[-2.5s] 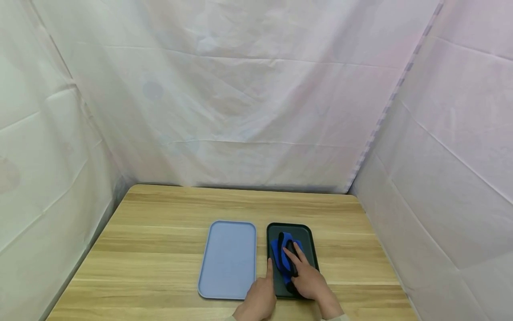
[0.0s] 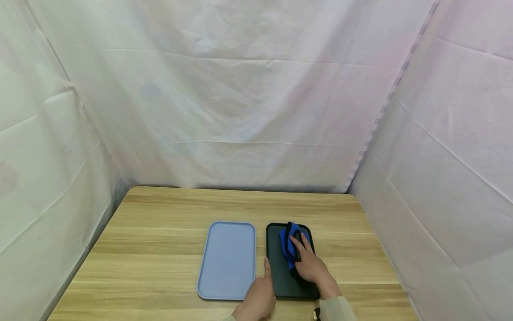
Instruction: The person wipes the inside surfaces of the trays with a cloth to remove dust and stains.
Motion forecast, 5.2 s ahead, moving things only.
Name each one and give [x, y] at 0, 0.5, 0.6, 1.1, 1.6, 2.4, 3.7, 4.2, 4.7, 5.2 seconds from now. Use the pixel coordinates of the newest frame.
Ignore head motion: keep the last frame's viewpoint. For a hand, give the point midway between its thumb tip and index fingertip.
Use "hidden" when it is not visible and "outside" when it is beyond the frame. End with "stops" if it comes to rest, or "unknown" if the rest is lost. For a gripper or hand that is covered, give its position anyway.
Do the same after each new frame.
blue cloth with black trim: [295, 244] [294, 241] [293, 241] [292, 241] [288, 241] [283, 242] [283, 249] [283, 251] stops
right hand: [294, 251] [291, 248] [290, 248] [287, 248] [283, 248] [278, 249] [279, 257] [278, 260] [282, 263] [287, 264]

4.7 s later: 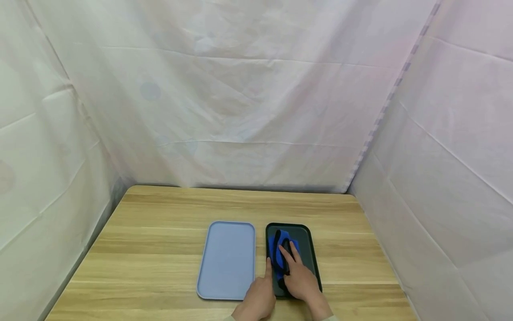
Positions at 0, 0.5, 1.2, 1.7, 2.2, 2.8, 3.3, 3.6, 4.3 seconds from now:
blue cloth with black trim: [283, 252] [285, 254] [291, 255] [293, 253] [294, 250] [294, 246] [293, 241] [293, 241] [288, 247]
right hand: [282, 262] [286, 264] [291, 264] [294, 263] [295, 258] [294, 252] [294, 247] [293, 248] [288, 255]

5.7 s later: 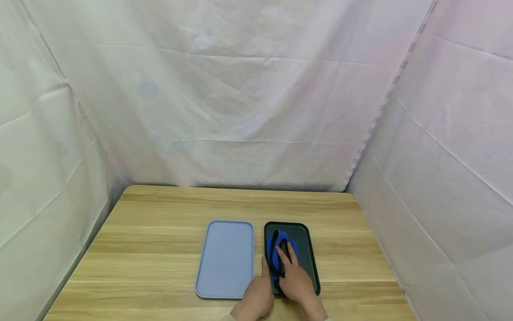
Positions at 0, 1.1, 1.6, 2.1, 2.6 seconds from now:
blue cloth with black trim: [281, 254] [291, 247] [315, 239] [331, 240] [332, 241]
right hand: [279, 264] [293, 253] [318, 245] [335, 249] [332, 252]

